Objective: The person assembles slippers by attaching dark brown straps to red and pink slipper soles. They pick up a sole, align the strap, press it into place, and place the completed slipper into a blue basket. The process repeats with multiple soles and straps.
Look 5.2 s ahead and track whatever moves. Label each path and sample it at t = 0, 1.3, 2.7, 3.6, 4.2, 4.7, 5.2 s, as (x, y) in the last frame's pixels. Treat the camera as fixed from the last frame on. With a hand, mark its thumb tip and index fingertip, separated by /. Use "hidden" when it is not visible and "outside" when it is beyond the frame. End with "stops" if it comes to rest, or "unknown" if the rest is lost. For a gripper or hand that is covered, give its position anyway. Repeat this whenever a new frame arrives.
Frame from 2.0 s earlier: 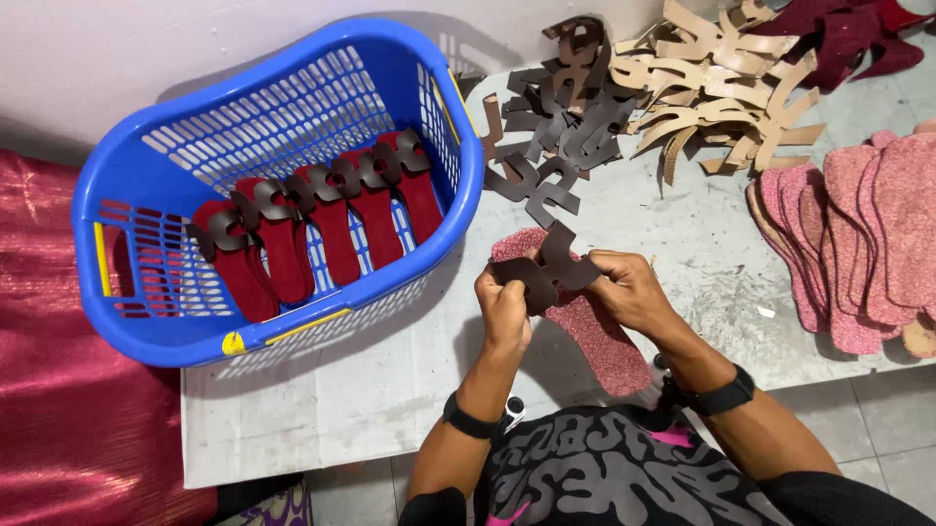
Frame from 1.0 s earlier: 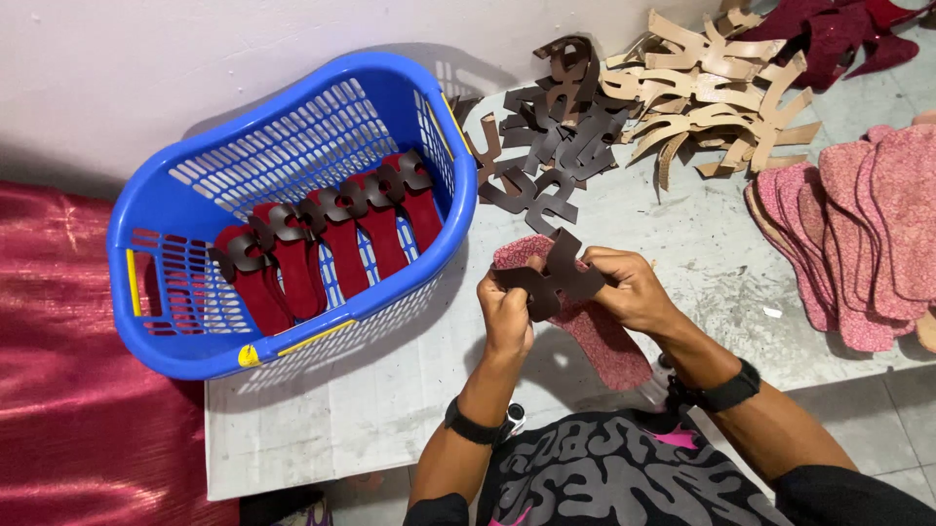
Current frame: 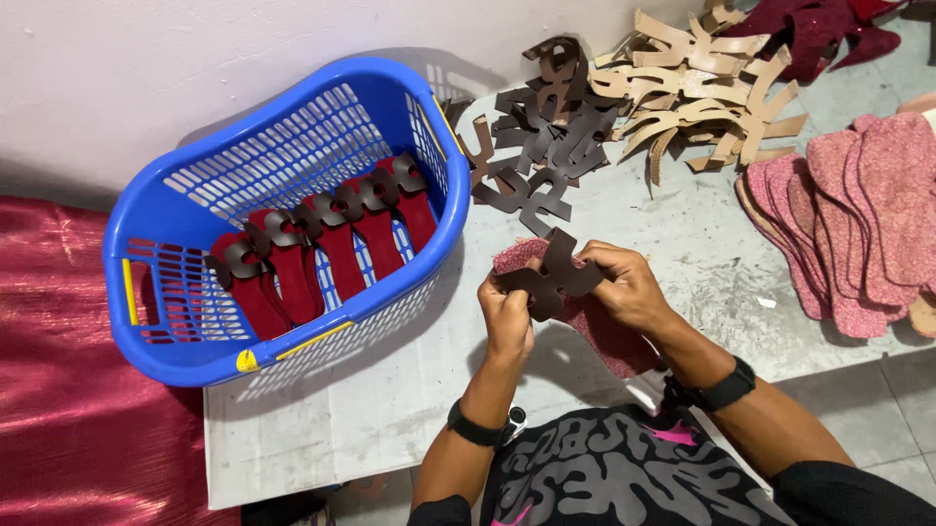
right hand: (576, 273)/(571, 276) (583, 275)/(571, 287) (582, 289)/(593, 301) (571, 290)/(585, 291) (580, 283)/(582, 281) (574, 288)/(569, 292) (568, 288)/(565, 292)

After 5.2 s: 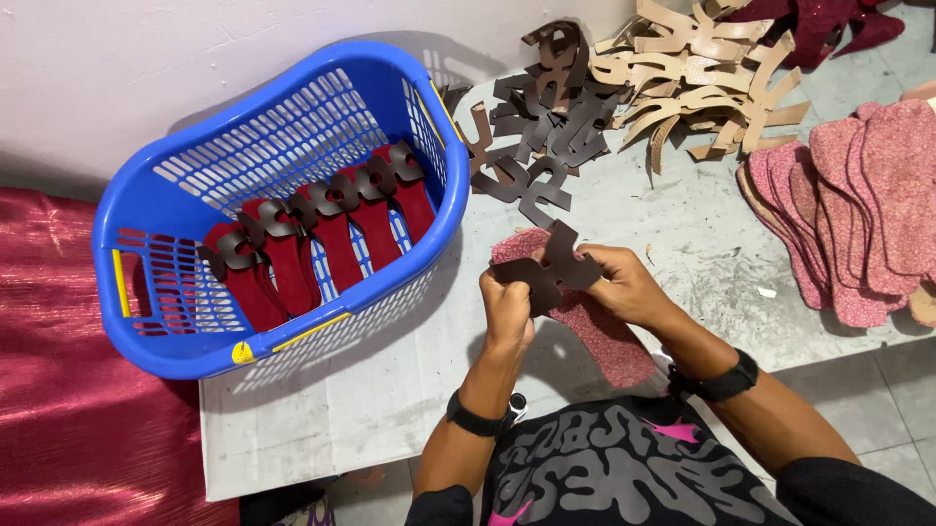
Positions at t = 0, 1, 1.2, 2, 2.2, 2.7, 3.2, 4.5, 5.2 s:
pink slipper sole with dark brown strap: (572, 302) (589, 299) (597, 289) (599, 278) (602, 280) (589, 285) (596, 293) (639, 332) (646, 325)
left hand: (532, 280)/(541, 252) (546, 274)/(548, 245) (534, 268)/(532, 235) (567, 272)/(557, 248) (571, 270)/(562, 251) (563, 264)/(567, 260) (568, 275)/(557, 261) (596, 330)/(590, 309) (618, 300)/(618, 302)
right hand: (569, 274)/(566, 278) (585, 261)/(577, 248) (601, 247)/(595, 231) (606, 233)/(603, 212) (612, 238)/(607, 214) (609, 243)/(607, 227) (611, 248)/(611, 236) (652, 282)/(649, 270) (667, 284)/(666, 261)

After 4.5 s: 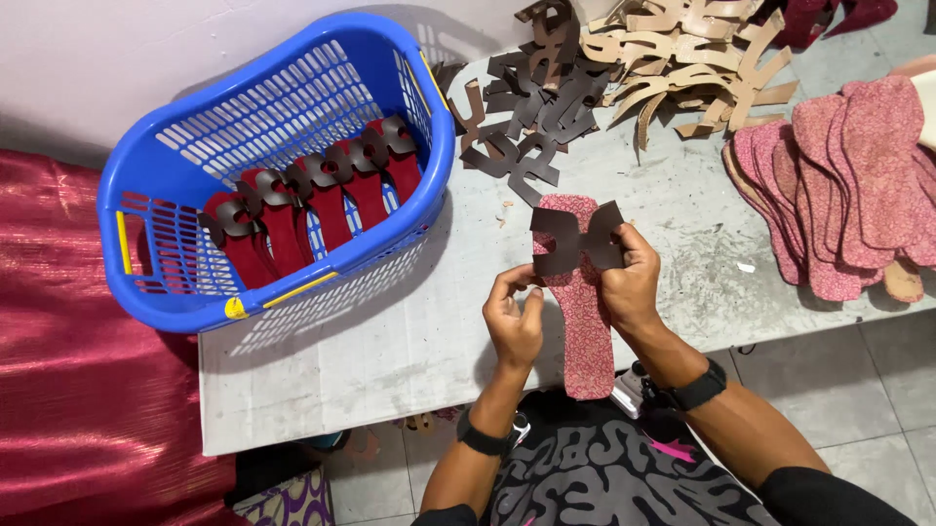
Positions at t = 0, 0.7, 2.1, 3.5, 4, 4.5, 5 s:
pink slipper sole with dark brown strap: (579, 292) (586, 285) (698, 230) (687, 226) (689, 228) (688, 224) (681, 224)
left hand: (540, 290)/(534, 270) (563, 263)/(562, 264) (672, 215)/(666, 218) (639, 215)/(646, 209) (646, 209)/(643, 223) (645, 208)/(642, 213) (653, 213)/(647, 205)
right hand: (594, 245)/(589, 233) (605, 245)/(604, 223) (702, 197)/(696, 181) (687, 188)/(677, 177) (690, 190)/(679, 180) (693, 186)/(682, 172) (685, 187)/(678, 175)

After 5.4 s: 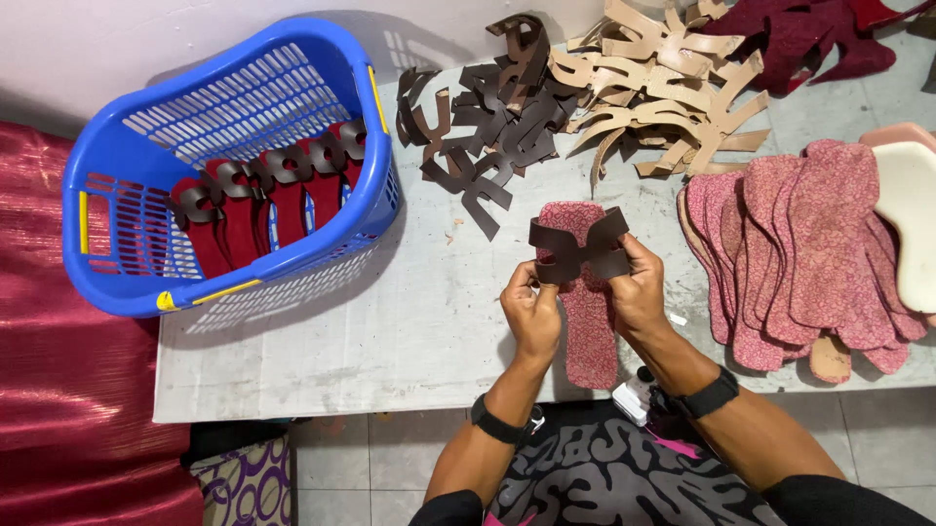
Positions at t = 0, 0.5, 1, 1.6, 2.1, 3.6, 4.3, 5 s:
pink slipper sole with dark brown strap: (584, 292) (578, 296) (516, 307) (448, 318) (438, 319) (425, 327) (437, 331) (506, 321)
left hand: (559, 267)/(560, 272) (556, 290)/(551, 272) (446, 271)/(469, 261) (394, 296)/(405, 267) (395, 315)/(400, 296) (407, 316)/(407, 295) (422, 322)/(420, 309) (483, 300)/(482, 303)
right hand: (597, 254)/(594, 234) (590, 258)/(586, 241) (521, 264)/(512, 250) (451, 276)/(448, 263) (446, 280)/(441, 260) (428, 284)/(428, 262) (446, 292)/(446, 274) (520, 279)/(518, 254)

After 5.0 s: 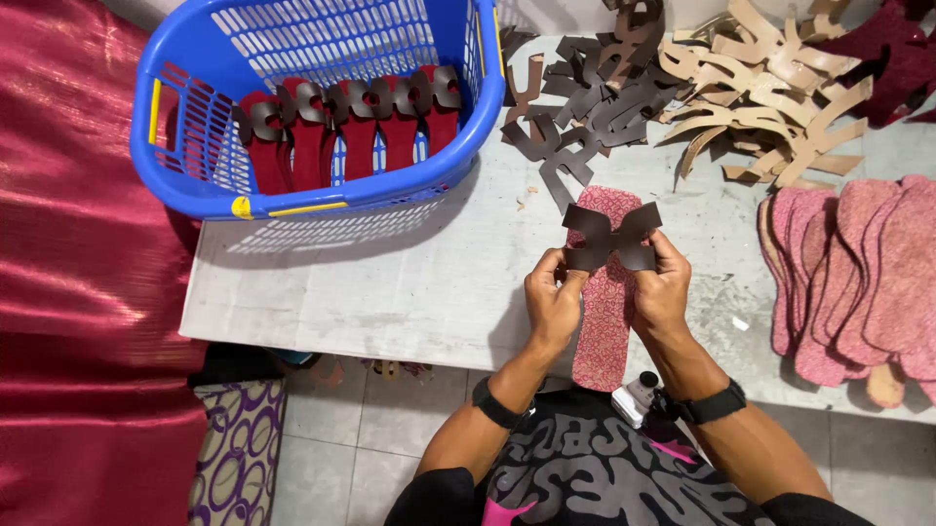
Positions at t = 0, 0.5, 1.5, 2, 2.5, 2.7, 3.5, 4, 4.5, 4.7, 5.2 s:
pink slipper sole with dark brown strap: (605, 286) (614, 285) (374, 169) (288, 27) (330, 43) (335, 59) (363, 120) (373, 145) (369, 145) stops
left hand: (589, 260)/(584, 264) (594, 261)/(594, 265) (355, 151)/(360, 155) outside (318, 28)/(320, 20) (326, 44)/(328, 35) (362, 108)/(361, 106) (360, 134)/(365, 136) (352, 135)/(349, 134) (351, 130)/(353, 136) (340, 123)/(338, 130)
right hand: (627, 247)/(630, 222) (627, 250)/(630, 225) (414, 134)/(397, 108) outside outside (347, 8)/(340, 6) (363, 70)/(357, 70) (372, 99)/(376, 104) (369, 103)/(366, 102) stops

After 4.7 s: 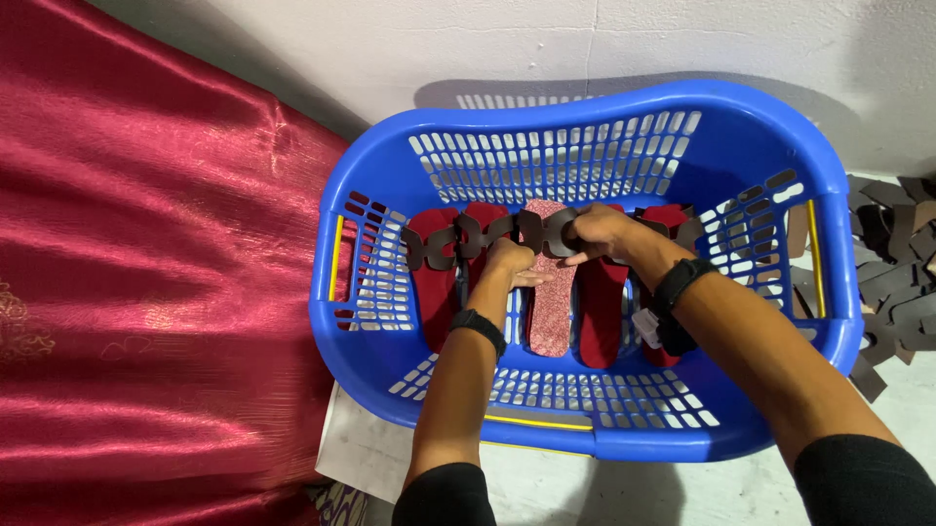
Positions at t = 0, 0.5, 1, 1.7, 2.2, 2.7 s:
left hand: (529, 254)/(523, 254) (527, 255)/(515, 253) (538, 238)/(529, 198) (542, 256)/(539, 225) stops
right hand: (567, 235)/(558, 229) (567, 233)/(554, 226) (565, 240)/(551, 231) (564, 241)/(557, 232) (589, 235)/(581, 235) (610, 218)/(597, 223)

